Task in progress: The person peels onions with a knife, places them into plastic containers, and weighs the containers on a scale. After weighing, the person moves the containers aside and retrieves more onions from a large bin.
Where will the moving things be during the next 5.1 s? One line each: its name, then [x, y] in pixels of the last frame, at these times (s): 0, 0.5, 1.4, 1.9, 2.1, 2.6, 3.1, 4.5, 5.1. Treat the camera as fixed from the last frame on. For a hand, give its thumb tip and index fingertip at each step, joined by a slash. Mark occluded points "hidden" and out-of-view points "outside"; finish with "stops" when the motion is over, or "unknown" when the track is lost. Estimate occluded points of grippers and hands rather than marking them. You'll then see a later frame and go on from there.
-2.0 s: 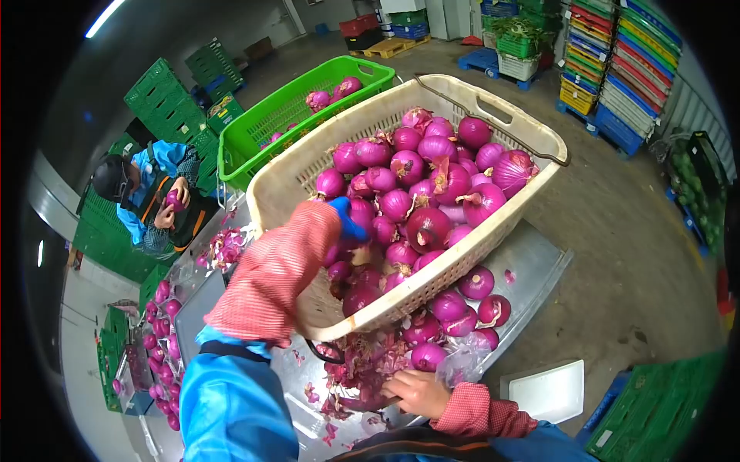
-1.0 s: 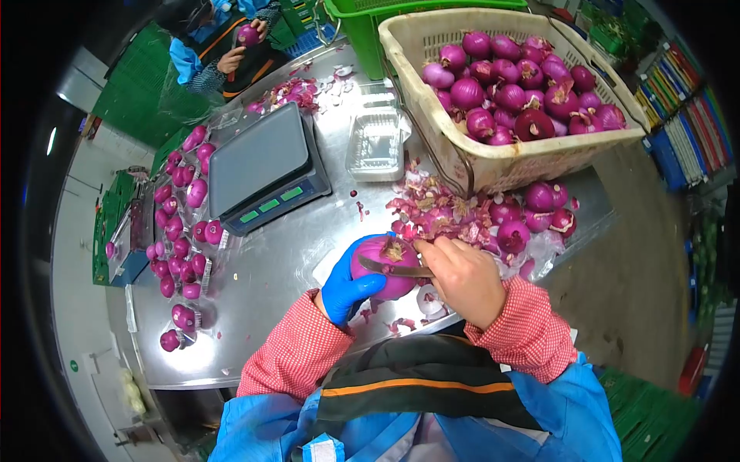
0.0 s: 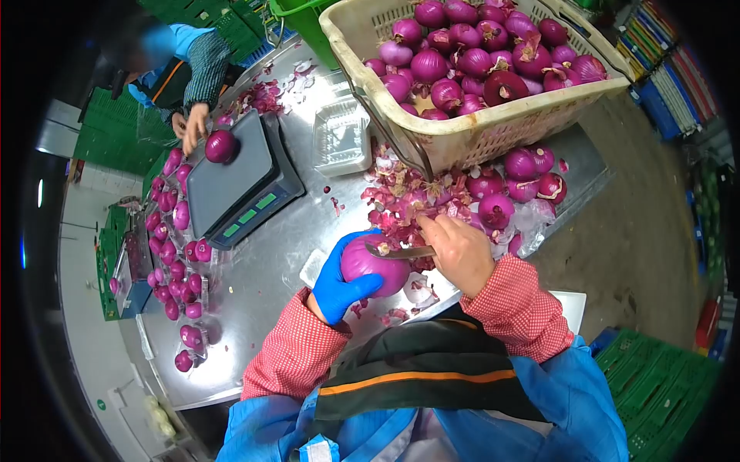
curved knife: [412, 252] [405, 255] [428, 227] [390, 261] [391, 262] [418, 243] [375, 295] hidden hidden
large round purple onion: [375, 264] [365, 261] [385, 237] [379, 263] [377, 268] [366, 263] [366, 273] [313, 280] [313, 280]
left hand: [379, 281]/[372, 235] [360, 280]/[368, 230] [371, 256]/[385, 223] [398, 301]/[368, 226] [396, 305]/[369, 230] [386, 299]/[355, 224] [386, 302]/[358, 241] [414, 39]/[399, 23] [433, 27]/[440, 0]
right hand: [432, 236]/[425, 219] [425, 246]/[415, 230] [408, 247]/[400, 215] [422, 251]/[411, 229] [422, 250]/[412, 228] [430, 248]/[426, 219] [383, 310]/[385, 306] [454, 249]/[446, 246] [449, 255]/[442, 255]

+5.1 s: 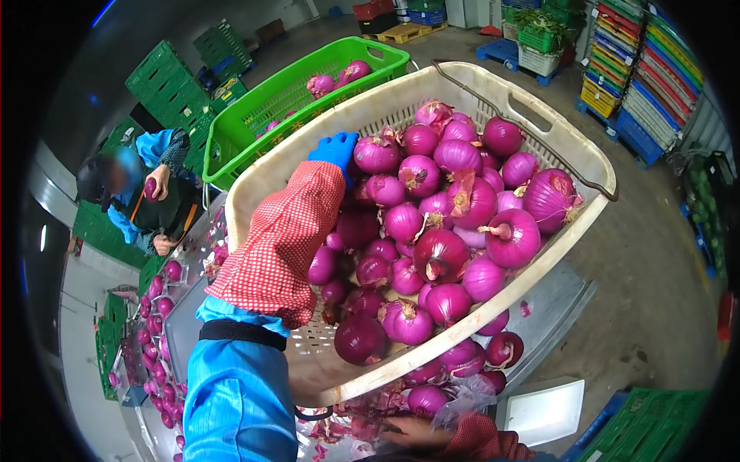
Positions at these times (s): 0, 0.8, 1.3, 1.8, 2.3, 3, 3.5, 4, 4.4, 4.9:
curved knife: hidden hidden outside [307, 455] [324, 453] outside [308, 461] [331, 431] [313, 432] [290, 425]
large round purple onion: [276, 436] [276, 436] [276, 436] [276, 436] [276, 436] [276, 436] [276, 436] [276, 436] [273, 434] [300, 451]
round dark purple onion: hidden [215, 319] outside outside [293, 459] outside [292, 457] [293, 453] [311, 449] [251, 438]
clear plastic tray: [262, 448] [262, 448] [262, 448] [262, 448] [262, 448] [262, 448] [262, 448] [262, 448] [261, 451] [279, 458]
left hand: [352, 180]/[356, 136] [232, 326]/[239, 254] outside/[264, 447] outside/[252, 452] outside/[255, 432] outside/[297, 445] outside/[288, 437] outside/[289, 433] [272, 437]/[258, 421] outside/[275, 447]
right hand: [382, 436]/[382, 428] [371, 442]/[367, 434] outside/[279, 455] outside/[295, 456] outside/[304, 433] [328, 459]/[303, 449] [332, 457]/[314, 445] [322, 452]/[327, 425] [308, 459]/[309, 431] [259, 452]/[246, 422]

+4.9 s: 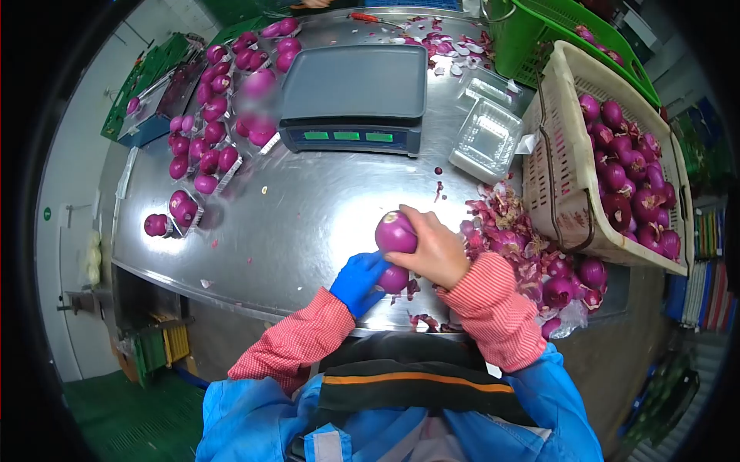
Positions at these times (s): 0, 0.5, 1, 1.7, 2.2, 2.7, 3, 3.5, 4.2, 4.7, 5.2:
curved knife: [469, 242] [434, 223] [450, 194] [468, 159] [420, 250] [443, 262] [439, 251] [425, 239] [373, 243] [393, 230] [397, 237]
large round purple onion: [393, 278] [388, 281] [324, 256] [232, 214] stops
round dark purple onion: [397, 233] [385, 240] [330, 217] [224, 189] stops
clear plastic tray: [391, 275] [384, 264] [326, 239] [230, 204] stops
clear plastic tray: hidden hidden [483, 132] [496, 134] [458, 201] [436, 213] [428, 209] [360, 179] [368, 199] [370, 204] [378, 208]
left hand: [380, 290]/[390, 259] [360, 245]/[355, 244] [302, 224]/[296, 222] [212, 204]/[199, 190] [284, 142]/[283, 121] [409, 201]/[429, 202] [394, 197]/[423, 202] [329, 175]/[358, 172] [340, 199]/[367, 194] [341, 200]/[370, 201] [359, 207]/[371, 194]
right hand: [392, 256]/[405, 210] [426, 226]/[431, 212] [481, 175]/[488, 166] [484, 176]/[490, 169] [445, 251]/[453, 247] [447, 270]/[458, 265] [437, 264]/[457, 257] [431, 253]/[449, 236] [372, 257]/[381, 246] [380, 250]/[379, 245] [375, 243]/[377, 236]

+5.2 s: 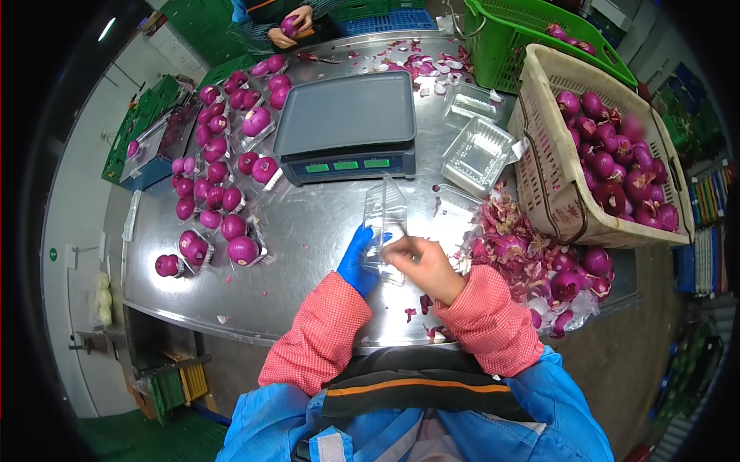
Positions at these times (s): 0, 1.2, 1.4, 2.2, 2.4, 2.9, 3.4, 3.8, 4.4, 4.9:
curved knife: [405, 253] [426, 227] [428, 225] [424, 229] [425, 230] [427, 230] [423, 238] [424, 241] [421, 235] [381, 290]
clear plastic tray: [384, 229] [387, 232] [386, 233] [388, 234] [385, 235] [385, 235] [385, 233] [385, 234] [389, 234] [326, 224]
clear plastic tray: hidden hidden hidden hidden hidden hidden hidden hidden [396, 239] [383, 263]
left hand: [366, 230]/[375, 217] [383, 238]/[373, 214] [383, 240]/[375, 217] [390, 254]/[366, 216] [385, 250]/[376, 224] [384, 246]/[376, 224] [382, 246]/[373, 221] [381, 246]/[370, 223] [383, 250]/[366, 218] [294, 222]/[308, 219]
right hand: [385, 261]/[386, 254] [405, 243]/[398, 249] [406, 243]/[400, 248] [404, 249]/[402, 250] [403, 250]/[400, 252] [402, 250]/[397, 253] [400, 251]/[391, 260] [402, 253]/[390, 261] [405, 256]/[402, 259] [405, 278]/[405, 275]

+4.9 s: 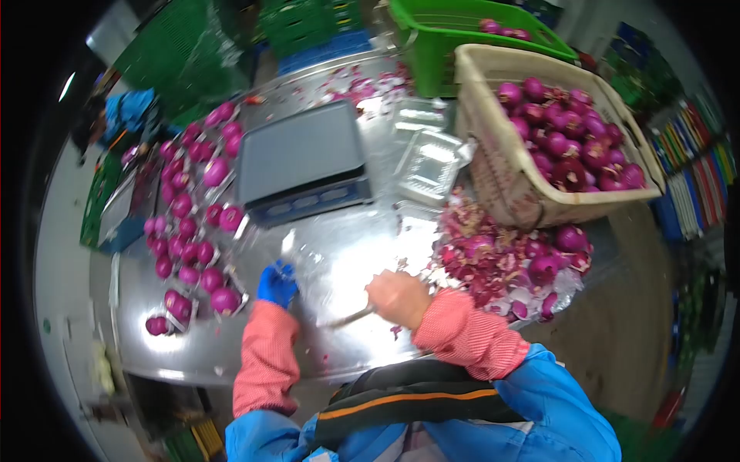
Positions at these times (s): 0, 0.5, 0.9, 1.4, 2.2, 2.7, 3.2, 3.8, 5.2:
curved knife: [358, 314] [422, 344] [499, 299] [507, 293] [585, 240] [548, 264] [526, 269] [545, 260] hidden
small dark red onion: hidden hidden hidden hidden [587, 211] [515, 260] [494, 263] [515, 284] hidden
left hand: [268, 265]/[280, 260] [359, 155]/[362, 128] [583, 146]/[590, 133] [558, 219]/[566, 199] [588, 207]/[569, 190] [515, 275]/[494, 223] [504, 284]/[484, 239] [518, 309]/[516, 263] [514, 110]/[505, 87]
right hand: [379, 299]/[377, 296] [429, 355]/[432, 351] [503, 314]/[495, 309] [514, 299]/[503, 298] [590, 243]/[598, 222] [539, 267]/[548, 243] [522, 276]/[520, 267] [543, 274]/[551, 256] [516, 291]/[506, 288]

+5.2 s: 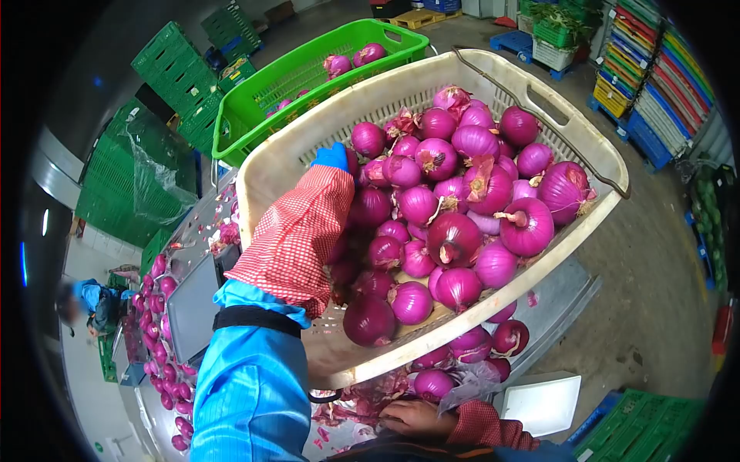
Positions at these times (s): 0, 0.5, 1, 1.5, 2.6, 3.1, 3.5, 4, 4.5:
curved knife: hidden hidden [312, 447] [359, 449] [366, 459] [375, 420] [333, 426] [316, 367] [297, 389]
small dark red onion: hidden [290, 390] [290, 390] [290, 390] [290, 390] [290, 390] [290, 390] [307, 378] [292, 405]
elongated purple onion: [348, 163] [289, 260] [296, 451] [312, 455] [332, 447] [306, 419] [289, 373] [303, 353] [298, 383]
clear plastic tray: [295, 378] [295, 378] [295, 378] [295, 378] [295, 378] [295, 378] [290, 384] [304, 365] [293, 394]
left hand: [357, 181]/[338, 155] [271, 284]/[297, 215] outside/[296, 419] outside/[297, 418] outside/[338, 423] [322, 438]/[300, 399] [277, 377]/[266, 357] [288, 384]/[286, 374] [271, 397]/[271, 386]
right hand: [384, 425]/[381, 416] [393, 421]/[387, 413] [333, 444]/[331, 436] outside/[336, 430] [356, 460]/[360, 444] [369, 426]/[374, 421] [336, 430]/[338, 423] [316, 382]/[321, 379] [294, 406]/[302, 399]

